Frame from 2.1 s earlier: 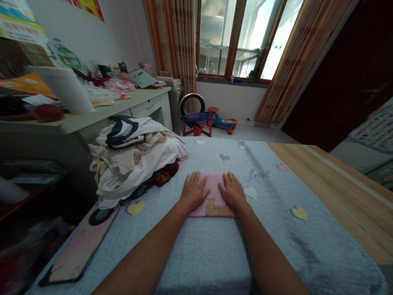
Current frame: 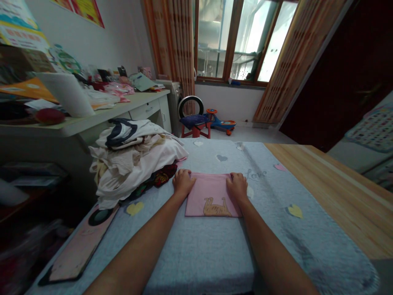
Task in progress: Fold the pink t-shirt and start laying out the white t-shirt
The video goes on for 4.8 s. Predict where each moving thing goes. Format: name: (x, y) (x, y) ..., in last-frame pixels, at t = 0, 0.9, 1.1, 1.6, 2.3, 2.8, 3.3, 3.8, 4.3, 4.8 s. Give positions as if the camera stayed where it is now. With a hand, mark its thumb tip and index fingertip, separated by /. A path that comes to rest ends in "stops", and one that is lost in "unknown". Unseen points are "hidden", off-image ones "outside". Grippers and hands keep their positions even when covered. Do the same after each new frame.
pink t-shirt: (212, 194) (213, 194) (213, 194) (213, 180) (212, 180) (212, 180) (212, 178) (213, 190) (214, 209) (214, 210)
left hand: (194, 178)/(190, 173) (194, 179)/(194, 171) (194, 179)/(196, 170) (195, 165)/(197, 158) (194, 169)/(194, 169) (199, 167)/(198, 164) unknown
right hand: (229, 178)/(230, 175) (226, 180)/(226, 177) (224, 179)/(225, 179) (227, 167)/(226, 165) (228, 169)/(228, 169) (222, 166)/(223, 165) (225, 173)/(224, 168) (232, 211)/(226, 205) (239, 245)/(231, 246) (241, 241)/(233, 244)

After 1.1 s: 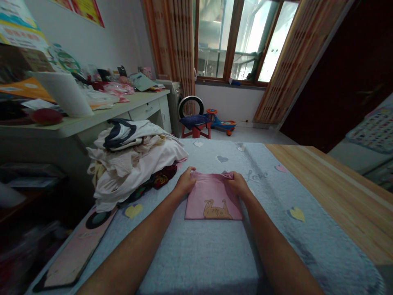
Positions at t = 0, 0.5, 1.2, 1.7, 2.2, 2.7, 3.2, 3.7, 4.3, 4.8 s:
pink t-shirt: (213, 196) (214, 181) (212, 181) (212, 181) (213, 180) (214, 192) (215, 212) (215, 213) (215, 216) (214, 211)
left hand: (194, 181)/(196, 171) (196, 166)/(198, 159) (195, 170)/(194, 170) (199, 168)/(198, 165) unknown
right hand: (225, 180)/(225, 181) (227, 168)/(227, 167) (229, 171)/(228, 170) (223, 168)/(224, 166) (226, 175)/(225, 170) (233, 214)/(227, 208) (241, 250)/(232, 250) (242, 245)/(234, 248) (241, 253)/(234, 255) (240, 235)/(235, 236)

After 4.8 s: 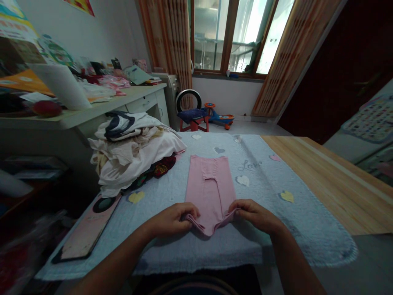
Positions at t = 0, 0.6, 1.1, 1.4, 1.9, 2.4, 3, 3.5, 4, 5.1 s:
pink t-shirt: (211, 194) (211, 181) (211, 180) stops
left hand: (191, 226)/(197, 222) (196, 189)/(197, 176) (193, 182)/(196, 171) (193, 180)/(198, 170) (191, 178)/(194, 169) (214, 197)/(215, 183) (211, 186)/(215, 177) (213, 190)/(214, 177) (212, 190)/(213, 177) (207, 185)/(206, 174)
right hand: (234, 213)/(229, 215) (229, 187)/(226, 181) (229, 182)/(227, 174) (230, 179)/(228, 172) (230, 178)/(230, 170) (223, 183)/(219, 181) (219, 183)/(216, 175) (215, 189)/(217, 176) (220, 185)/(217, 179) (215, 188)/(216, 177)

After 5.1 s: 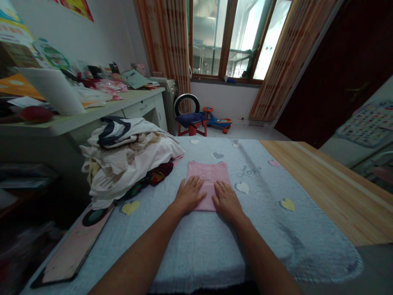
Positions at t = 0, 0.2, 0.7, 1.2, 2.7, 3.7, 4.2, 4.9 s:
right hand: (213, 196)/(214, 184) (213, 196)/(214, 184) (214, 196)/(215, 184) (216, 194)/(216, 184) (214, 198)/(214, 185) (220, 191)/(225, 178) (211, 190)/(212, 179) (209, 181)/(208, 174)

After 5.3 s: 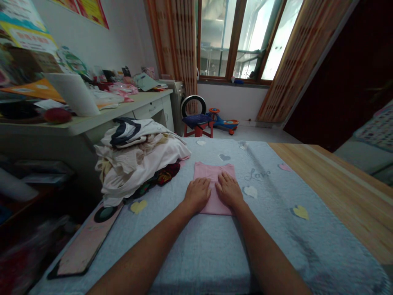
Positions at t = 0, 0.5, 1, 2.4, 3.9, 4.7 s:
left hand: (210, 189)/(210, 181) (210, 181)/(207, 170) (209, 181)/(208, 171) (208, 181)/(204, 170) (209, 176)/(208, 167) (210, 175)/(208, 167)
right hand: (217, 183)/(218, 175) (220, 182)/(223, 174) (216, 182)/(214, 173) (214, 182)/(220, 171) (216, 180)/(216, 169) (226, 173)/(227, 166)

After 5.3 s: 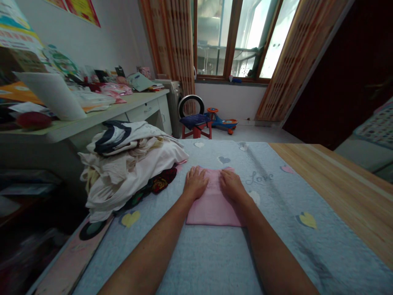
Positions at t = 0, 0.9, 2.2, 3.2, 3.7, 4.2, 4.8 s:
left hand: (207, 178)/(205, 170) (203, 176)/(206, 177) (217, 191)/(215, 180) (218, 194)/(220, 192) (219, 195)/(220, 197) (219, 210)/(221, 200) (219, 217)/(219, 197)
right hand: (221, 179)/(218, 174) (218, 181)/(220, 173) (225, 184)/(222, 178) (232, 187)/(235, 177) (230, 187)/(229, 181) (234, 185)/(230, 180) (227, 189)/(228, 185)

